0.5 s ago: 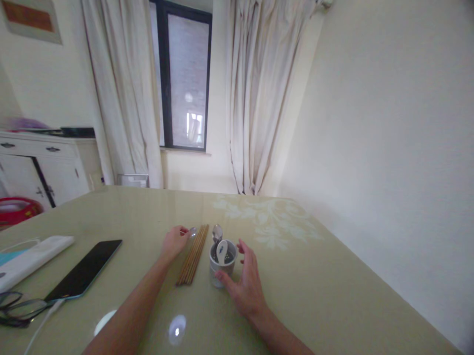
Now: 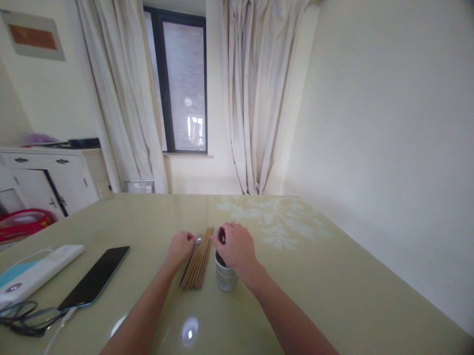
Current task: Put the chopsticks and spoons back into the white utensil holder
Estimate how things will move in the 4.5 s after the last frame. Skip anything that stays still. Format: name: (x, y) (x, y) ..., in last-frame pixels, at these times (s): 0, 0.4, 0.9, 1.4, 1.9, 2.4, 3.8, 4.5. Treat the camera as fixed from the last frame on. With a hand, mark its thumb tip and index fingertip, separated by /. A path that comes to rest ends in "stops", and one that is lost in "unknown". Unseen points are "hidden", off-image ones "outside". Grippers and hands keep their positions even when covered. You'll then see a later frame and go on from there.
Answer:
white utensil holder: (227, 276) (227, 276) (227, 276) (227, 276) (227, 276) (227, 276) (247, 274) (253, 281)
white ceramic spoon: (227, 255) (227, 255) (227, 256) (228, 255) (223, 232) (187, 239) hidden hidden
metal spoon: (222, 240) (225, 225) (190, 228) (183, 248) (199, 276) stops
left hand: (193, 239)/(194, 244) (228, 209)/(233, 208) (199, 226)/(191, 231) (192, 242)/(188, 243) (213, 211)/(217, 214) (197, 224)/(195, 229) (237, 260)/(238, 243) (242, 259)/(240, 258)
right hand: (213, 235)/(220, 236) (231, 209)/(230, 198) (221, 246)/(226, 241) (229, 243)/(227, 244) (232, 219)/(231, 220) (226, 234)/(226, 226) (247, 274)/(242, 247) (241, 291)/(247, 259)

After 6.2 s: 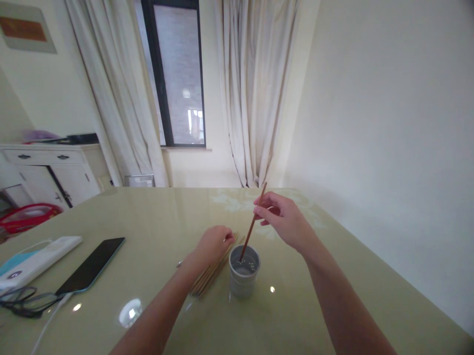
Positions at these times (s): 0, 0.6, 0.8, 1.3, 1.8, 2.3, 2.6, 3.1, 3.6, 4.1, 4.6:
wooden chopstick: (253, 223) (245, 240) (240, 238) stops
wooden chopstick: hidden (224, 252) (219, 234) (252, 213) (249, 239) (244, 239) stops
wooden chopstick: hidden hidden hidden hidden hidden (221, 256) (215, 234) (257, 220) (251, 239) (247, 241) (246, 241)
left hand: (231, 238)/(231, 243) (230, 233)/(226, 239) (227, 214)/(224, 221) (234, 214)/(234, 222) (230, 246)/(226, 250) (232, 253)/(225, 255) (223, 220)/(218, 230) (232, 227)/(228, 237) (227, 248)/(223, 250) (225, 251)/(222, 252) (219, 238)/(218, 240)
right hand: (255, 207)/(256, 208) (247, 219)/(253, 232) (249, 211)/(248, 217) (263, 195)/(258, 196) (246, 215)/(248, 225) (242, 216)/(242, 225) (248, 203)/(247, 209) (263, 194)/(261, 198) (250, 216)/(250, 227) (248, 216)/(247, 227) (249, 213)/(248, 221)

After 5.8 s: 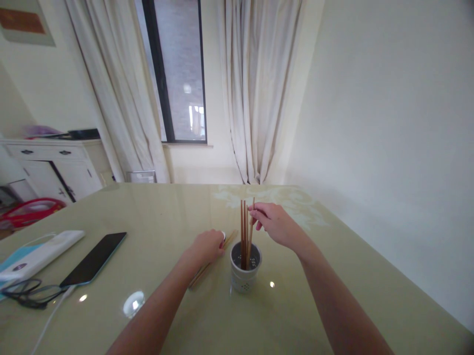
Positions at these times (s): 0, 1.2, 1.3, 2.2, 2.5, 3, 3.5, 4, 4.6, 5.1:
white ceramic spoon: (223, 237) (223, 237) (223, 237) (223, 237) (223, 237) (223, 237) (216, 240) (215, 241) (216, 239) (226, 219)
wooden chopstick: hidden (254, 210) (261, 211) (251, 236) (251, 236) (251, 236) hidden hidden hidden hidden
wooden chopstick: hidden (209, 260) (209, 260) (216, 235) (240, 226) (256, 216) (239, 232) (238, 235) (240, 235) (238, 228)
left hand: (221, 250)/(219, 250) (236, 224)/(231, 230) (227, 237)/(224, 240) (222, 228)/(217, 233) (241, 230)/(235, 231) (217, 223)/(216, 226) (215, 237)/(213, 236) (213, 238)/(212, 236) (213, 235)/(214, 234) (232, 209)/(229, 213)
right hand: (251, 211)/(251, 221) (265, 189)/(262, 196) (268, 191)/(265, 196) (258, 196)/(256, 205) (245, 204)/(244, 210) (261, 195)/(260, 198) (240, 213)/(239, 221) (236, 217)/(239, 226) (240, 220)/(244, 225) (233, 211)/(236, 210)

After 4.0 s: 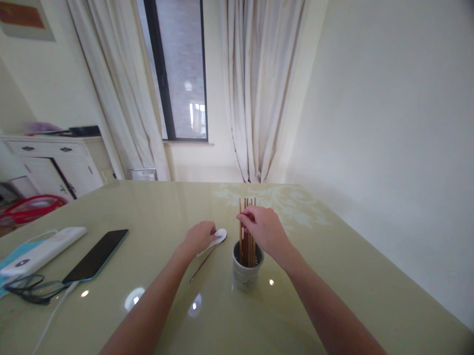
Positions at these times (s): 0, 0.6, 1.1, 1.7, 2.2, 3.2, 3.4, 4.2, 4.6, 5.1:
white ceramic spoon: (217, 239) (218, 237) (231, 217) (249, 251) (243, 257) stops
metal spoon: hidden hidden hidden (211, 236) (208, 224) (254, 237) (253, 242) stops
long thin metal spoon: (202, 263) (202, 263) (202, 263) (202, 263) (202, 263) (206, 259) (205, 259) (250, 235) (255, 218) (245, 235)
left hand: (214, 236)/(213, 234) (214, 233)/(216, 232) (235, 208)/(231, 211) (215, 235)/(215, 235) (219, 212)/(218, 217) (221, 241)/(222, 238) (221, 234)/(221, 234) (244, 203)/(237, 203) (237, 200)/(236, 199) (237, 203)/(235, 205)
right hand: (239, 216)/(241, 224) (242, 218)/(246, 223) (236, 209)/(238, 208) (252, 237)/(250, 241) (245, 219)/(247, 221) (256, 221)/(257, 233) (255, 227)/(256, 236) (246, 215)/(241, 200) (253, 204)/(252, 202) (245, 221)/(246, 227)

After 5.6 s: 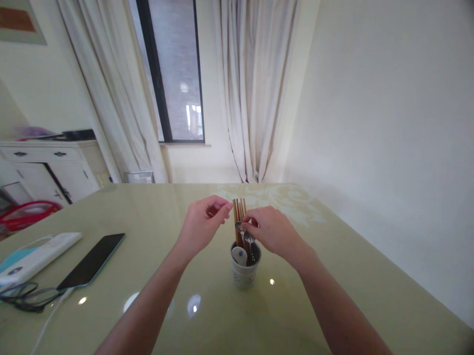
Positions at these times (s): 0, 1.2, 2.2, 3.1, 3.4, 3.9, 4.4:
white utensil holder: (244, 273) (246, 271) (262, 246) (299, 237) stops
white ceramic spoon: (239, 256) (240, 257) (258, 232) (297, 221) stops
metal spoon: (250, 243) (250, 240) (268, 222) (310, 215) stops
long thin metal spoon: (241, 237) (242, 235) (262, 216) (304, 208) stops
right hand: (244, 224)/(245, 229) (245, 282)/(245, 243) (256, 245)/(263, 227) (293, 229)/(305, 223) (292, 229)/(303, 223) (287, 232)/(294, 222) (236, 274)/(233, 273)

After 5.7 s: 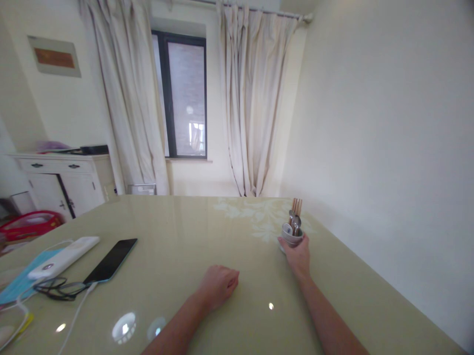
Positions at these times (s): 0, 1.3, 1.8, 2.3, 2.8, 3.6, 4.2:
white utensil holder: (290, 242) (227, 259) (226, 265) stops
white ceramic spoon: (287, 230) (220, 248) (221, 253) stops
metal spoon: (297, 225) (229, 236) (229, 240) stops
long thin metal spoon: (293, 218) (224, 230) (224, 234) (223, 235) (226, 234) stops
wooden chopstick: hidden (224, 220) (223, 221) (222, 222) (228, 226) (225, 224) (212, 209)
left hand: (234, 277)/(231, 288) (216, 242)/(224, 244) (220, 245)/(226, 247) (210, 235)/(219, 236) (229, 211)/(228, 215) (228, 213)/(228, 214) (206, 187)/(205, 188)
right hand: (280, 235)/(300, 230) (216, 262)/(230, 250) (217, 271)/(227, 244) (216, 274)/(228, 240) (219, 272)/(230, 239) (223, 264)/(229, 238) (240, 223)/(241, 215)

